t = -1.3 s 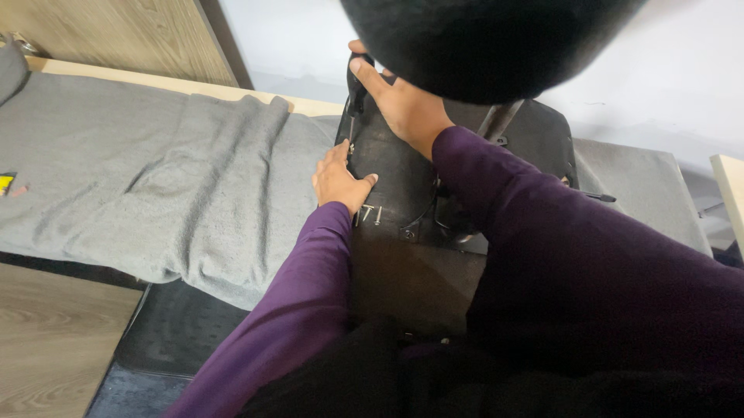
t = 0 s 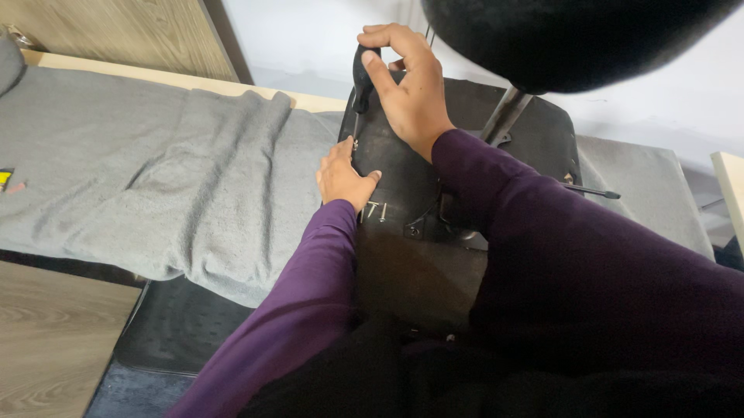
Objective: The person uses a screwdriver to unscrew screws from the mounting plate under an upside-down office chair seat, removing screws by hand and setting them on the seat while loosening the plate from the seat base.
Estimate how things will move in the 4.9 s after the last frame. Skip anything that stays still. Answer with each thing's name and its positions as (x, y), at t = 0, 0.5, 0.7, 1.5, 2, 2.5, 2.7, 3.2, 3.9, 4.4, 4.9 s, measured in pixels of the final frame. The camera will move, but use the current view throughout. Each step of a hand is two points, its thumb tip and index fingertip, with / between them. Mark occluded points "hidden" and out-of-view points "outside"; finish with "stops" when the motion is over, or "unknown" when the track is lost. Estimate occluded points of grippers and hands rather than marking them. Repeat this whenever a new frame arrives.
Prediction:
black-handled screwdriver: (362, 93) (361, 99) (359, 96) (360, 96) (362, 94) (363, 98) (359, 96) (359, 96) (362, 91) (351, 92) (342, 97)
right hand: (366, 59)/(363, 44) (356, 70)/(361, 59) (365, 61)/(356, 46) (362, 63)/(356, 49) (367, 64)/(364, 48) (364, 69)/(365, 53) (364, 65)/(359, 51) (359, 75)/(356, 53) (380, 67)/(377, 47) (367, 67)/(364, 48) (349, 74)/(352, 51)

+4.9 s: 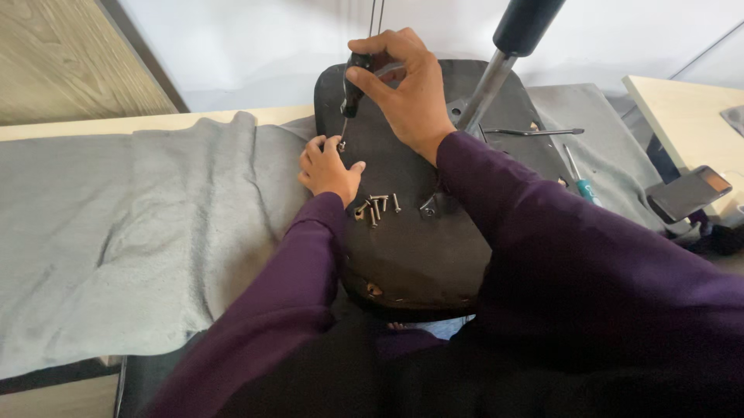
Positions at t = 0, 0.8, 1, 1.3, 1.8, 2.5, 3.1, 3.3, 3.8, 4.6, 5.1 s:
right hand: (354, 74)/(352, 50) (350, 68)/(344, 47) (347, 65)/(338, 46) (349, 65)/(351, 46) (340, 72)/(337, 54) (336, 71)/(336, 56) (337, 68)/(337, 52) stops

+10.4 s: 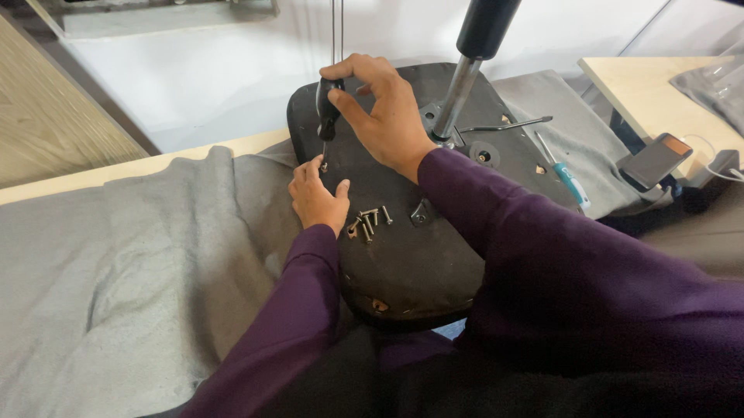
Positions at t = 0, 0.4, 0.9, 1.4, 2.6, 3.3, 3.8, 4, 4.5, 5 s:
right hand: (332, 94)/(324, 75) (321, 110)/(310, 92) (321, 102)/(321, 87) (326, 93)/(314, 74) (323, 96)/(309, 80) (319, 94)/(307, 77) (321, 96)/(307, 80) (315, 98)/(304, 82) (323, 95)/(303, 79) (322, 94)/(313, 77)

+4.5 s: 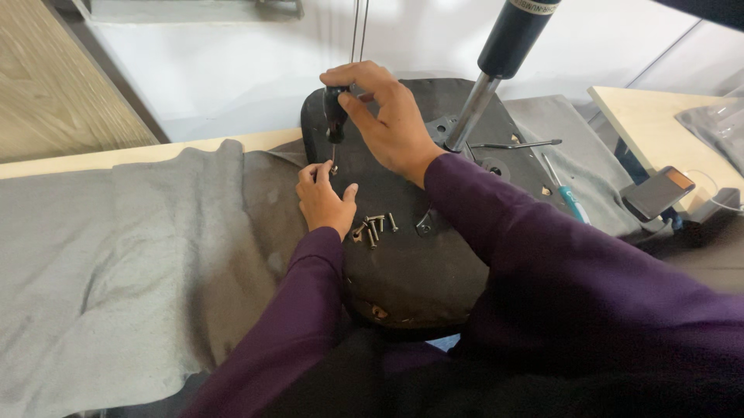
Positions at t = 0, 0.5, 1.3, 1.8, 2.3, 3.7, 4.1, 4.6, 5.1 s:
right hand: (342, 97)/(325, 80) (342, 97)/(334, 79) (332, 95)/(324, 76) (333, 100)/(322, 82) (341, 100)/(337, 86) (336, 92)/(318, 78) (330, 101)/(335, 85) (332, 99)/(328, 82) (340, 91)/(344, 77)

